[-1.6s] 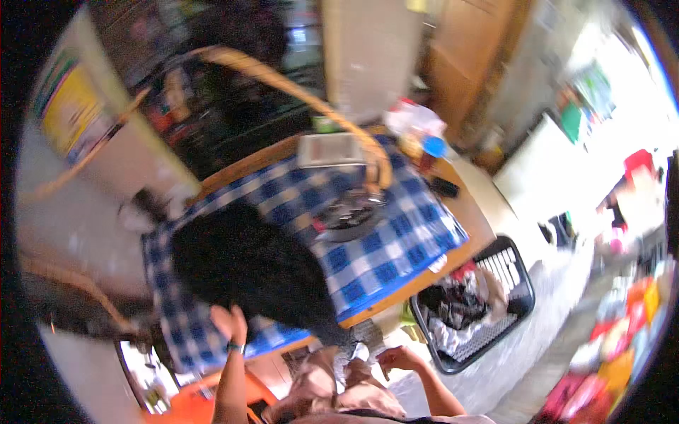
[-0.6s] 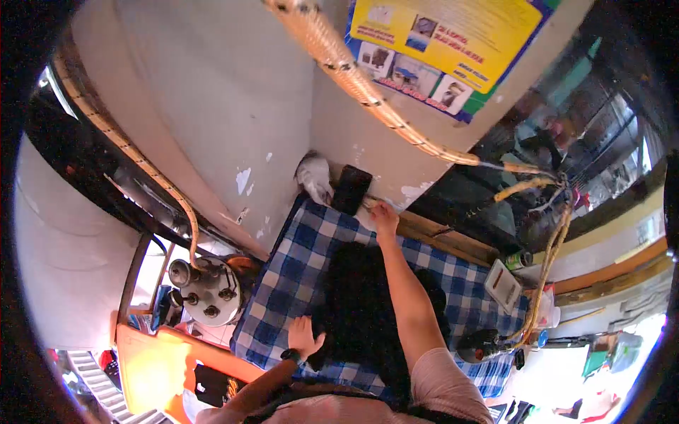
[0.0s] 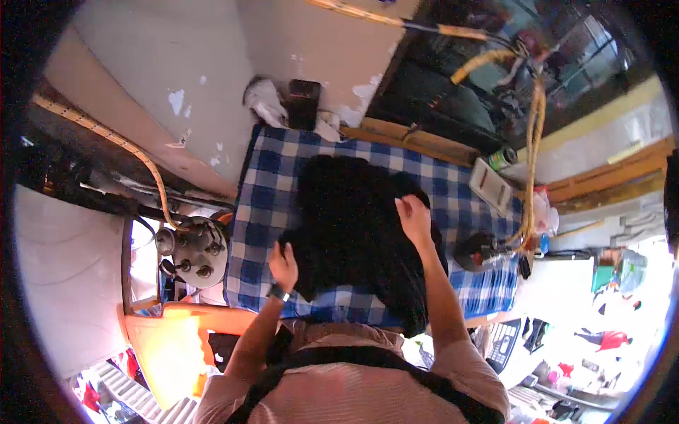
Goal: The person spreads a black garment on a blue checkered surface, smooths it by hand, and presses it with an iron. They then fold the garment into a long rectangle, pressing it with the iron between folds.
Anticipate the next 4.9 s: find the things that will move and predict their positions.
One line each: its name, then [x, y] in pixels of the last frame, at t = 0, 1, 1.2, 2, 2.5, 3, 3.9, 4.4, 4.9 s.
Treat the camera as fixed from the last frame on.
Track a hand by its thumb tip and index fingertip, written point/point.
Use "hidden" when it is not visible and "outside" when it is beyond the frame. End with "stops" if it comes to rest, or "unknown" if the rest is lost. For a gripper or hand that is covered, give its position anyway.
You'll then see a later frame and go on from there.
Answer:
black sleeveless garment: [355, 231] [375, 256] [377, 249] [378, 284] [376, 302] [458, 320] [485, 376] [443, 328] [470, 341]
left hand: [287, 243]/[279, 240] [388, 234]/[401, 213] [378, 226]/[384, 213] [328, 269]/[313, 261] [322, 317]/[311, 310] [399, 263]/[398, 241] [441, 422]/[456, 404] [449, 377]/[455, 367] [398, 351]/[341, 337]
right hand: [399, 196]/[404, 197] [474, 246]/[484, 239] [476, 257]/[483, 242] [447, 315]/[457, 307] [452, 285]/[464, 269] [570, 305]/[561, 283] [543, 337]/[559, 331] [476, 338]/[484, 323] [502, 344]/[508, 328]

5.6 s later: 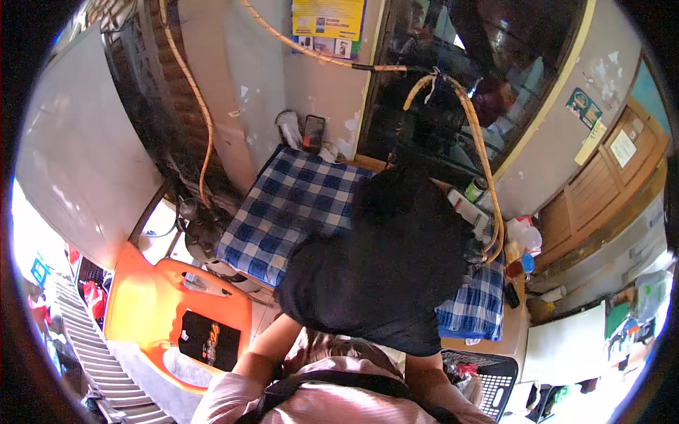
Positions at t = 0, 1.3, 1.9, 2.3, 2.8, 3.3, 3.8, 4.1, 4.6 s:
black sleeveless garment: [380, 265] [359, 276] [359, 293] [420, 123] [365, 246] [366, 251] [367, 245] stops
left hand: [321, 248]/[309, 210] [248, 239]/[263, 177] [326, 284]/[328, 286] outside [284, 280]/[271, 280] [291, 284]/[289, 285] [356, 278]/[354, 275] [353, 279]/[351, 276] [356, 286]/[353, 284]
right hand: [428, 291]/[432, 279] [504, 286]/[494, 244] [416, 315]/[421, 319] [602, 85]/[591, 65] [419, 282]/[416, 286] [410, 307]/[414, 306] [373, 273]/[376, 269] [381, 268]/[383, 266] [362, 284]/[365, 284]

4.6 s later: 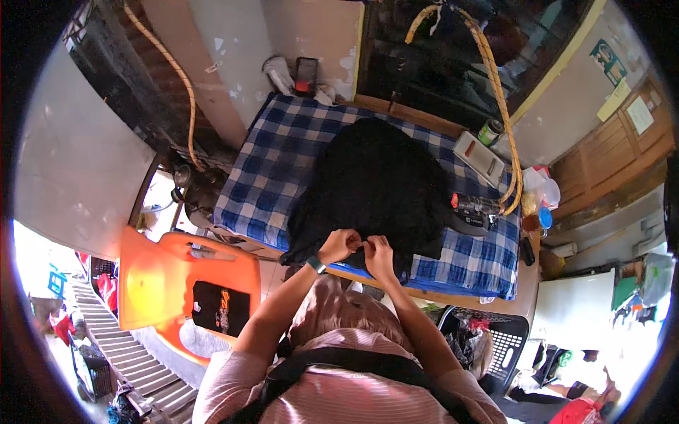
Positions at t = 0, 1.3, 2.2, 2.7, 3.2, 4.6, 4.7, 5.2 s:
black sleeveless garment: [371, 193] [379, 190] [371, 190] [370, 203] [355, 208] [397, 223] [388, 239] [377, 233]
left hand: [361, 242]/[358, 240] [378, 241]/[365, 243] [396, 262]/[394, 253] [162, 162]/[171, 158] [232, 206]/[227, 214] [236, 101]/[230, 110] [257, 129]/[249, 130] [243, 172]/[242, 171]
right hand: [367, 240]/[371, 239] [445, 202]/[454, 194] [493, 196]/[488, 189] [521, 238]/[516, 239] [478, 262]/[474, 267] [543, 248]/[541, 245] [523, 246]/[519, 245] [490, 263]/[497, 263]

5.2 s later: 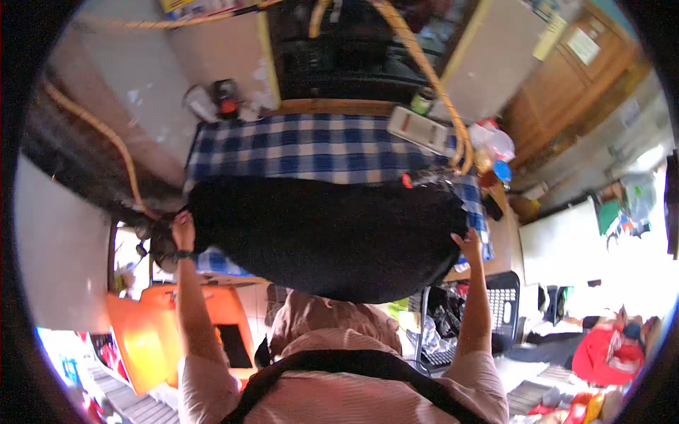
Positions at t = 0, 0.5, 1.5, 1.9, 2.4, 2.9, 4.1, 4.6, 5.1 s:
black sleeveless garment: [329, 233] [317, 243] [336, 242] [317, 174] [145, 164] [267, 222] [299, 207] [296, 214] [291, 208]
left hand: [189, 210]/[188, 209] [188, 220]/[183, 218] [197, 165]/[194, 164] [81, 88]/[86, 100] [77, 82]/[79, 80] outside [222, 245]/[217, 248] [223, 248]/[218, 243] [243, 158]/[242, 169]
right hand: [455, 230]/[463, 228] [505, 239]/[511, 228] [566, 238]/[562, 231] unknown

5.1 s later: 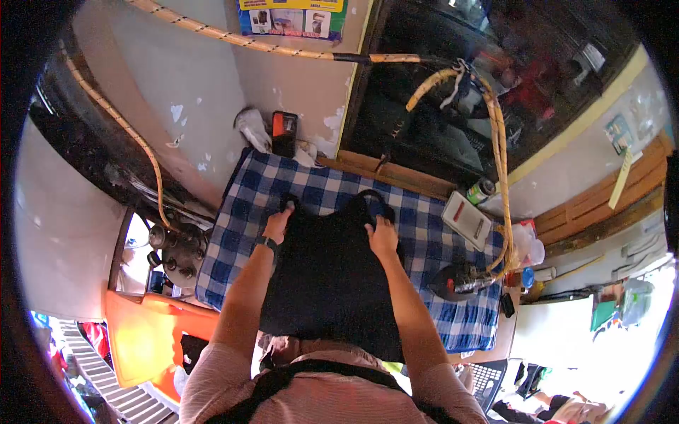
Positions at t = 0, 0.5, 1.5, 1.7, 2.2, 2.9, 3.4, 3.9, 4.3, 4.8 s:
black sleeveless garment: [331, 278] [337, 259] [342, 260] [340, 265] [343, 259] [348, 272] [348, 282] [352, 281] [358, 284] [356, 286]
left hand: [289, 207]/[285, 216] [297, 154]/[299, 158] [305, 162]/[309, 167] [311, 165]/[308, 167] [310, 171]/[300, 169] [298, 262]/[292, 247] [270, 294]/[265, 295] [418, 283]/[421, 273] [428, 275]/[427, 268] [393, 305]/[401, 296]
right hand: [368, 226]/[375, 218] [382, 184]/[392, 191] [412, 180]/[419, 179] [412, 190]/[414, 190] [404, 188]/[411, 186] [414, 271]/[422, 269] [423, 340]/[420, 346] [412, 345]/[417, 350] [413, 352]/[415, 354] [444, 305]/[457, 286]

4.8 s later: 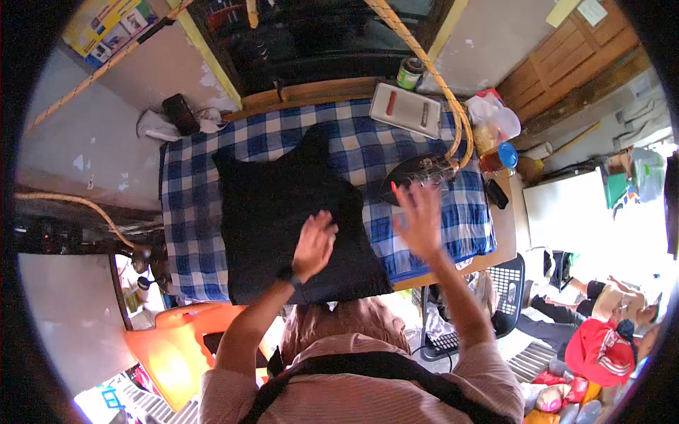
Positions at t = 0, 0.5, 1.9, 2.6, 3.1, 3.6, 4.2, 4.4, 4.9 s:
black sleeveless garment: [295, 228] [295, 228] [276, 218] [276, 230] [252, 228] [237, 250] [195, 280] [195, 280] [215, 271]
steam iron with hose: [417, 175] [408, 178] [325, 136] [257, 175] [231, 166] [235, 203] [246, 276] [279, 217] [270, 296]
left hand: [333, 235]/[337, 222] [321, 237]/[319, 220] [216, 156]/[210, 160] [219, 147]/[214, 151] [216, 207]/[211, 210] [214, 220]/[208, 216] [203, 248]/[202, 251] [219, 286]/[215, 290] [215, 291]/[212, 292]
right hand: [394, 218]/[399, 190] [412, 180]/[413, 168] [319, 121]/[326, 127] [240, 167]/[254, 152] [216, 160]/[226, 149] [217, 199]/[228, 179] [235, 275]/[235, 250] [263, 216]/[268, 200] [264, 304]/[257, 283]

